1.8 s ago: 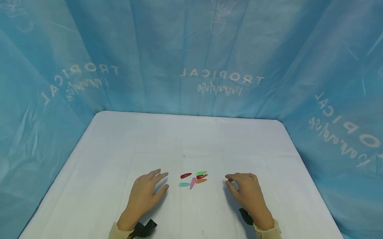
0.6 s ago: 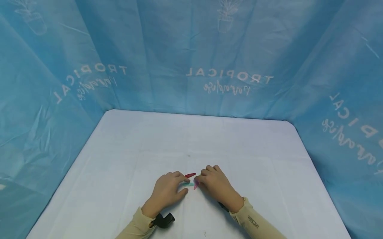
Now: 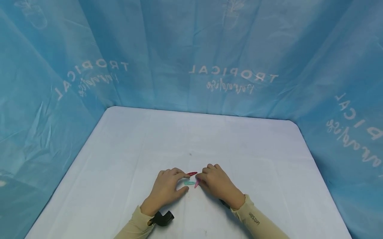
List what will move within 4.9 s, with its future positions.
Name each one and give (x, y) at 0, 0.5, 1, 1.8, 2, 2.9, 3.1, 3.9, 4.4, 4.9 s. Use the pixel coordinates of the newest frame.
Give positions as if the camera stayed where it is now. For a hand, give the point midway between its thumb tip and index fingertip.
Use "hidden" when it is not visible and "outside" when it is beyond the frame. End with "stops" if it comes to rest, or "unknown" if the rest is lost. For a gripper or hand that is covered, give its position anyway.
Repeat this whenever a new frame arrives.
pink snap hair clip: (197, 182) (197, 181) (197, 182) (198, 174) (199, 175) (198, 177) (200, 176) (197, 181) (199, 175) (200, 175)
left hand: (189, 184) (196, 185) (196, 183) (194, 176) (194, 176) (192, 179) (195, 178) (191, 179) (193, 176) (194, 176)
right hand: (199, 181) (200, 180) (200, 181) (202, 176) (206, 175) (206, 178) (208, 177) (208, 179) (207, 176) (205, 175)

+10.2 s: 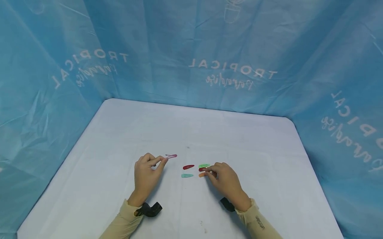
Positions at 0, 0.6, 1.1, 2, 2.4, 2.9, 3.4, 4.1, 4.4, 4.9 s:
orange snap hair clip: (202, 175) (202, 175) (202, 175) (199, 172) (195, 170) (195, 165) (197, 163) (198, 164) stops
left hand: (167, 160) (167, 164) (168, 168) (181, 168) (195, 170) (193, 168) (193, 166) stops
right hand: (208, 174) (205, 175) (206, 176) (204, 175) (201, 173) (201, 168) (203, 165) (204, 167) (206, 168) (207, 167)

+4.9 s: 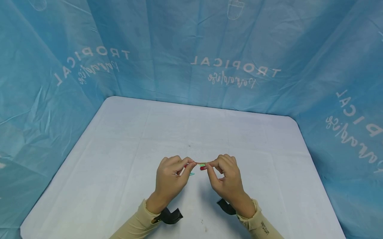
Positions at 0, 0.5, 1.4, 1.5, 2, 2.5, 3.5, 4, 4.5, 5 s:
orange snap hair clip: (201, 163) (200, 162) (198, 160) (196, 159) (184, 157) (175, 159) stops
left hand: (197, 164) (196, 163) (193, 162) (191, 161) (179, 160) (172, 161) (171, 165) (184, 165) (202, 167) (203, 168)

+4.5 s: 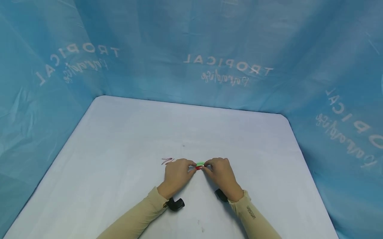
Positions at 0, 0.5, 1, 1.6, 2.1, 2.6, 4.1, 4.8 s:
dark red snap hair clip: (199, 168) (200, 168) (201, 167) (201, 155) (201, 154) (205, 153) (204, 147) (204, 148)
left hand: (197, 168) (198, 168) (198, 167) (195, 155) (196, 154) (198, 154) (196, 149) (198, 149)
right hand: (204, 168) (204, 168) (204, 169) (208, 158) (209, 156) (211, 156) (210, 151) (210, 153)

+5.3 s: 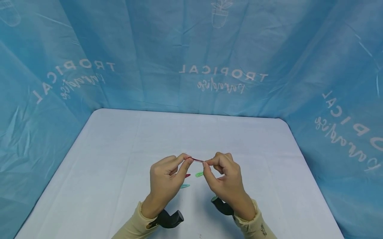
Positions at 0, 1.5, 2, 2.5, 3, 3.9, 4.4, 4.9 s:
dark red snap hair clip: (197, 160) (196, 156) (194, 153) (179, 157) (178, 164) (178, 168) hidden hidden
green snap hair clip: (200, 175) (200, 175) (200, 175) (200, 175) (200, 173) (198, 167) (198, 163) (201, 164)
left hand: (193, 160) (192, 158) (189, 154) (175, 157) (174, 163) (174, 162) (194, 162) (197, 164)
right hand: (205, 164) (203, 161) (200, 155) (203, 172) (202, 173) (202, 171) (203, 165) (204, 167)

